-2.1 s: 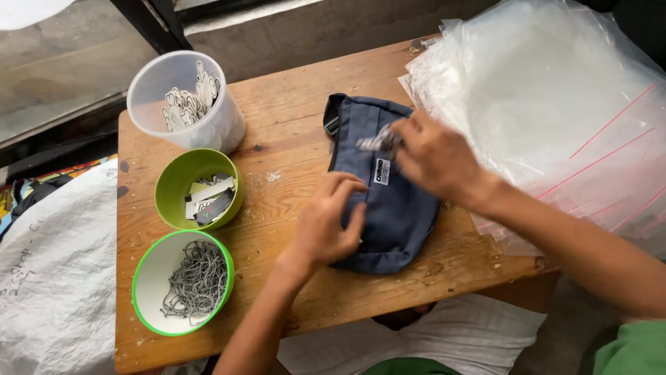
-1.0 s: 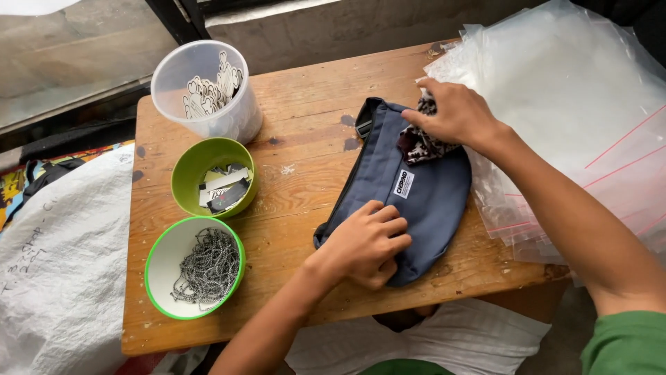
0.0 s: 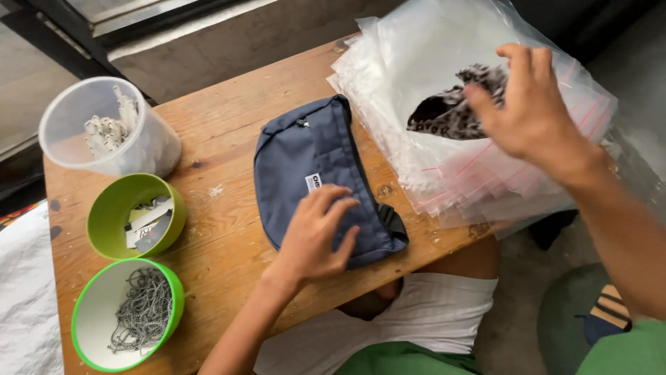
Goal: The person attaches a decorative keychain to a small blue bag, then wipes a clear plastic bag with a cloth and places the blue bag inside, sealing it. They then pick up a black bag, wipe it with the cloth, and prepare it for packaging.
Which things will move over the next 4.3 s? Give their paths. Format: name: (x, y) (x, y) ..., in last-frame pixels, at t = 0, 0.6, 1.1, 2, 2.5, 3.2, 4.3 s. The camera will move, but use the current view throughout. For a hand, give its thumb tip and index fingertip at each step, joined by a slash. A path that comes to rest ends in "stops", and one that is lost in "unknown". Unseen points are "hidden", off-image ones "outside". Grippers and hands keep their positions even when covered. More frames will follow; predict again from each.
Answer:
left hand: (357, 229)/(356, 202) (371, 234)/(375, 233) (369, 233)/(375, 221) (372, 234)/(382, 218) (371, 236)/(382, 236) (375, 241)/(382, 234) (95, 342)/(66, 318)
right hand: (469, 91)/(499, 52) (394, 238)/(389, 228) (390, 231)/(390, 228) (388, 220)/(392, 216) (402, 222)/(403, 217) (401, 216)/(401, 208) (166, 267)/(159, 270)

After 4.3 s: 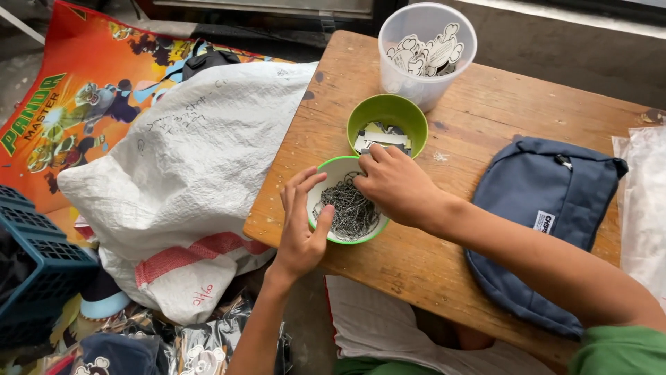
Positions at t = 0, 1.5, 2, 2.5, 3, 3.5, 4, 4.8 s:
skull-and-crossbones keychain tag: hidden (420, 35) (622, 253) (589, 234) (587, 242) (592, 246) (593, 248) (596, 243)
silver ball chain: hidden hidden hidden (606, 234) (601, 242) (596, 246) (602, 248) (611, 247)
left hand: (330, 206)/(326, 174) (429, 94)/(435, 68) (603, 239)/(589, 247) (587, 232)/(567, 232) (575, 239)/(560, 238) (592, 244)/(573, 243) (590, 243)/(572, 243) (585, 242)/(585, 229)
right hand: (373, 186)/(369, 185) (437, 35)/(433, 44) (643, 232)/(645, 220) (613, 236)/(616, 225) (607, 246)/(605, 241) (601, 252)/(596, 243) (605, 254)/(599, 246) (610, 254)/(614, 242)

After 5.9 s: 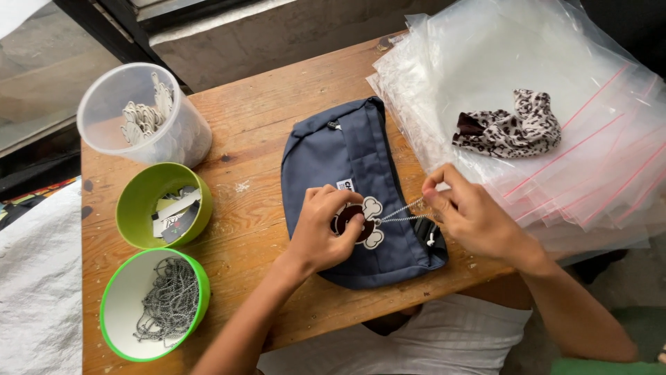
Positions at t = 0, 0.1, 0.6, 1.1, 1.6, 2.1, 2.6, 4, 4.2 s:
skull-and-crossbones keychain tag: (357, 223) (363, 232) (391, 238) (380, 237) stops
silver ball chain: (402, 214) (406, 226) (413, 238) (427, 230) (433, 229) (431, 227) (432, 231) (426, 234) (425, 234)
left hand: (359, 214)/(361, 204) (366, 228)/(367, 219) (392, 244)/(406, 201) (423, 245)/(426, 217) (419, 240)/(429, 217) (417, 238)/(426, 216) (427, 233)/(430, 227) (419, 247)/(420, 245) (420, 247)/(422, 245)
right hand: (425, 195)/(425, 197) (429, 210)/(430, 209) (420, 224)/(419, 223) (427, 217)/(432, 215) (449, 219)/(441, 213) (439, 228)/(437, 224) (437, 231)/(435, 228) (438, 233)/(442, 229) (434, 231)/(437, 227)

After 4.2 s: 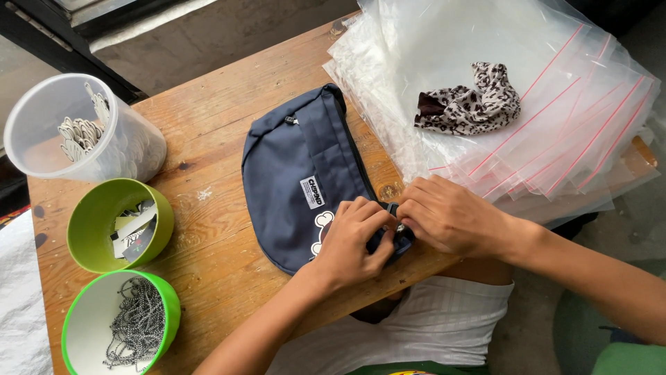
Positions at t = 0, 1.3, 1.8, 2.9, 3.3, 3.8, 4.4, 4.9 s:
silver ball chain: (393, 222) (379, 224) (383, 223) (368, 234) (378, 229) (381, 228) (382, 229) (384, 233)
left hand: (390, 235)/(391, 233) (396, 227)/(391, 227) (385, 210)/(381, 201) (355, 223)/(377, 206) (369, 215)/(371, 215) (372, 217)/(375, 217) (379, 219)/(378, 221) (381, 229)/(379, 230)
right hand: (400, 219)/(404, 214) (404, 243)/(406, 237) (407, 242)/(413, 249) (381, 223)/(381, 227) (390, 215)/(379, 219) (380, 209)/(378, 196) (381, 217)/(380, 217) (383, 228)/(381, 232)

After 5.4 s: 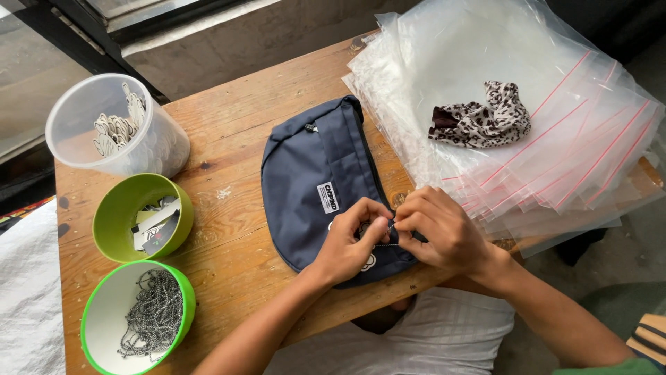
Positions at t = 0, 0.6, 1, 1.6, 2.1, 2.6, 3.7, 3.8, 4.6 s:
small navy blue bag: (329, 192) (329, 192) (329, 192) (329, 192) (329, 192) (329, 192) (329, 192) (329, 192) (321, 206)
silver ball chain: (390, 236) (393, 236) (391, 238) (392, 238) (387, 239) (390, 235) (392, 243) (392, 242) outside
left hand: (384, 221)/(392, 217) (384, 221)/(385, 227) (385, 220)/(387, 228) (387, 220)/(386, 225) (386, 226)/(385, 229) (385, 226)/(383, 227) (378, 226)/(382, 225) (373, 227)/(381, 223) (309, 311)/(314, 290)
right hand: (392, 223)/(401, 232) (402, 224)/(407, 225) (394, 224)/(401, 234) (395, 216)/(397, 226) (391, 231)/(388, 232) (392, 224)/(394, 228) (400, 220)/(401, 220) (403, 211)/(404, 209) (364, 138)/(372, 128)

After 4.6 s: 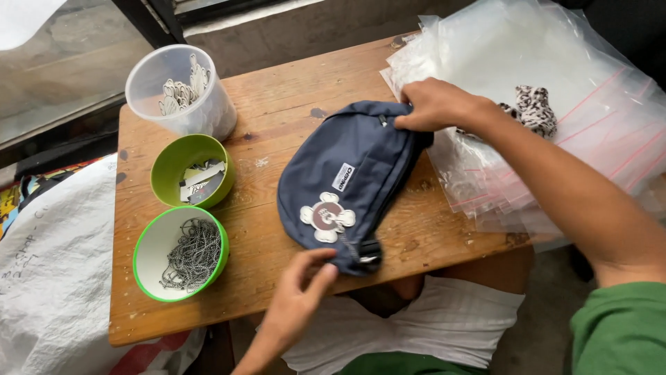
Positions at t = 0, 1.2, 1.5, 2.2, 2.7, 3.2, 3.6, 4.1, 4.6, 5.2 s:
small navy blue bag: (350, 182) outside outside hidden hidden hidden hidden hidden hidden hidden
leopard-print cloth: (526, 112) (526, 112) (526, 112) (510, 110) (620, 67) (524, 108) (349, 152) (312, 279) (297, 209) (284, 141)
clear plastic zip bag: hidden hidden hidden (520, 125) (517, 114) (470, 149) (349, 172) (350, 168) (355, 179) (357, 176)
left hand: (332, 266)/(337, 252) outside outside (517, 157)/(518, 148) (502, 154)/(511, 143) (442, 181)/(441, 173) (303, 211)/(313, 192) (298, 197)/(290, 166) (324, 262)/(288, 199) (318, 253)/(302, 210)
right hand: (398, 122)/(406, 115) outside outside (532, 107)/(529, 99) (659, 64)/(659, 66) (551, 107)/(547, 101) (373, 149)/(346, 131) (333, 273)/(315, 271) (303, 212)/(295, 204) (289, 141)/(281, 136)

